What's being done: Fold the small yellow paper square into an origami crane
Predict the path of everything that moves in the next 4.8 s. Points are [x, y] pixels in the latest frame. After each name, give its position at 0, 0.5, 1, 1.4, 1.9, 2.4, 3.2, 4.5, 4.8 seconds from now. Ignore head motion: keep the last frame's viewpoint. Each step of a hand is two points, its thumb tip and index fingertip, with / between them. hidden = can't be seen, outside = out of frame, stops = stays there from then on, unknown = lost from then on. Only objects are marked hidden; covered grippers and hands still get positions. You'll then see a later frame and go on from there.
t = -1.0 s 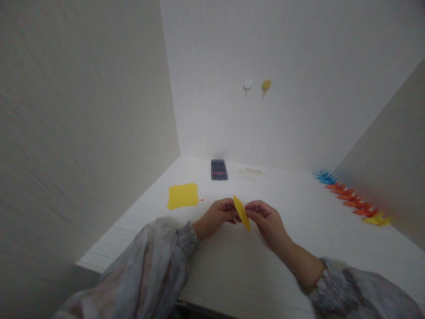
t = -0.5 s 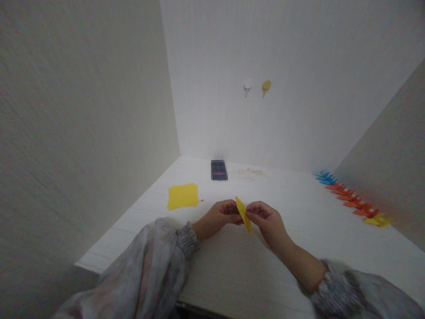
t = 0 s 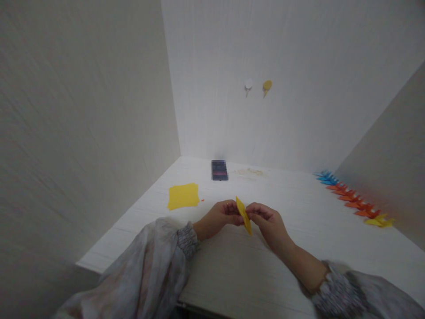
folded yellow origami paper: [244, 215] [243, 215] [241, 216] [239, 214] [241, 213] [240, 211] [236, 208] stops
left hand: [245, 221]/[245, 213] [246, 223]/[245, 216] [246, 220]/[244, 216] [245, 216]/[240, 214] [245, 217]/[241, 216] [244, 214]/[237, 215] [240, 208]/[234, 212] stops
right hand: [247, 215]/[247, 213] [245, 216]/[248, 215] [246, 216]/[247, 213] [243, 221]/[245, 209] [246, 216]/[248, 207] [244, 214]/[243, 214] [241, 218]/[241, 220] [241, 221]/[242, 229] [239, 222]/[242, 227]

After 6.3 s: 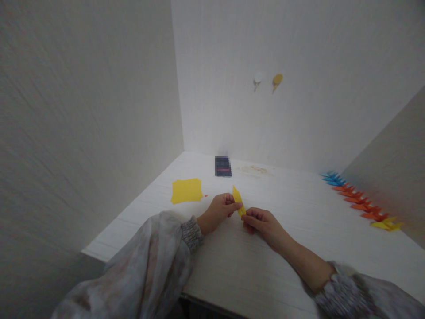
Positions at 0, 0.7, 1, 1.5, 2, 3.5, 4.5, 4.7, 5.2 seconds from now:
folded yellow origami paper: [239, 203] [241, 205] [242, 208] [242, 205] [242, 205] [242, 209] [247, 207] [247, 206] [247, 211]
left hand: [243, 204]/[237, 206] [246, 206]/[239, 208] [246, 209]/[241, 211] [246, 206]/[238, 210] [246, 206]/[238, 209] [247, 213]/[243, 212] [246, 212]/[243, 206] [246, 210]/[244, 207] [246, 213]/[244, 212]
right hand: [243, 216]/[244, 221] [244, 214]/[247, 222] [243, 215]/[248, 221] [242, 216]/[244, 222] [242, 220]/[243, 226] [250, 208]/[252, 207] [253, 211]/[251, 210] [251, 214]/[249, 211] [255, 218]/[249, 218]

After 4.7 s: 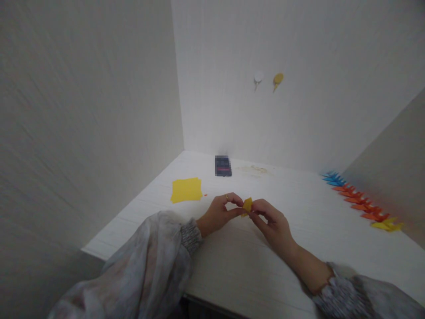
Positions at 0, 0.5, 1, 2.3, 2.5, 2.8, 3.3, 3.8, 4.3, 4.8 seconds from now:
left hand: [246, 211]/[244, 207] [246, 213]/[244, 212] [247, 213]/[245, 208] [246, 213]/[245, 212] [247, 217]/[245, 212] [247, 216]/[240, 207] [248, 217]/[239, 205] [247, 216]/[236, 202] [246, 212]/[235, 199] [248, 214]/[240, 200]
right hand: [252, 214]/[249, 211] [255, 218]/[249, 218] [252, 216]/[248, 214] [253, 215]/[250, 215] [251, 216]/[249, 214] [249, 215]/[251, 210] [248, 214]/[251, 207] [249, 214]/[254, 205] [244, 214]/[245, 209] [240, 219]/[244, 217]

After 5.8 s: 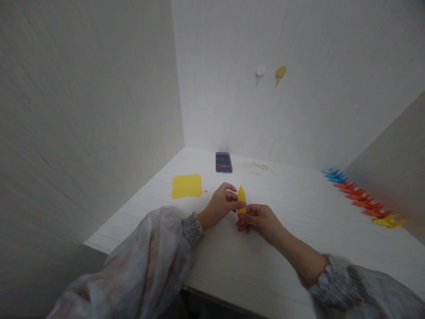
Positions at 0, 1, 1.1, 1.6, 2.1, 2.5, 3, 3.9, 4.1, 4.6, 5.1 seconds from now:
folded yellow origami paper: [242, 202] [241, 201] [241, 202] [241, 201] [243, 203] [249, 197] [241, 193] [246, 202] [247, 202] [247, 204] [247, 211]
left hand: [246, 204]/[236, 192] [247, 203]/[234, 192] [247, 204]/[234, 192] [246, 203]/[234, 192] [247, 205]/[238, 191] [247, 203]/[243, 201] [248, 203]/[243, 198] [247, 204]/[245, 199] [248, 205]/[246, 200] stops
right hand: [240, 215]/[239, 217] [240, 211]/[238, 218] [239, 212]/[237, 218] [239, 212]/[238, 218] [245, 208]/[241, 214] [248, 203]/[245, 205] [247, 209]/[241, 197] [250, 204]/[250, 202] [250, 205]/[248, 203] stops

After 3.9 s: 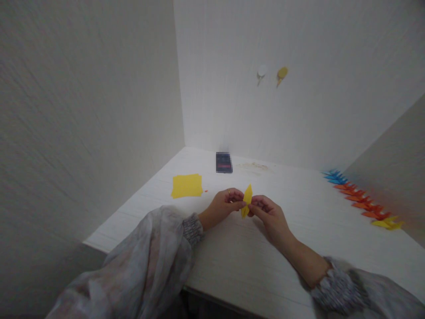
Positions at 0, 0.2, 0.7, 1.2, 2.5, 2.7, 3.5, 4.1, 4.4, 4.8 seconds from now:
folded yellow origami paper: [246, 202] [247, 202] [247, 205] [247, 212] [246, 211] [245, 211] [244, 211] [244, 212] [247, 208] [246, 208]
right hand: [250, 205]/[250, 202] [250, 206]/[248, 204] [249, 207]/[248, 205] [252, 207]/[251, 206] [250, 209]/[254, 200] [250, 209]/[254, 199] [249, 208]/[249, 203] [250, 209]/[251, 213] [252, 206]/[252, 209] [251, 206]/[252, 209]

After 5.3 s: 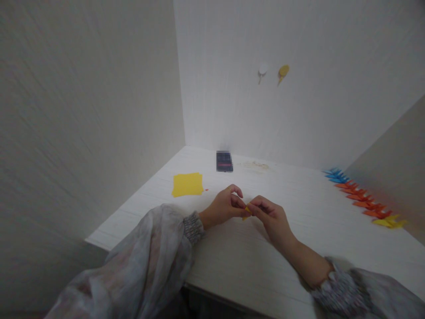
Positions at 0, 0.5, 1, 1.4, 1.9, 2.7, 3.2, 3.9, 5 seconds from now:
left hand: [252, 215]/[241, 198] [251, 215]/[241, 200] [252, 215]/[243, 199] [251, 216]/[244, 201] [252, 214]/[246, 202] [247, 201]/[247, 200] stops
right hand: [250, 206]/[249, 210] [248, 207]/[249, 213] [251, 203]/[252, 208] [252, 202]/[253, 207] [254, 201]/[254, 205] [251, 202]/[250, 197] [252, 200]/[250, 199] stops

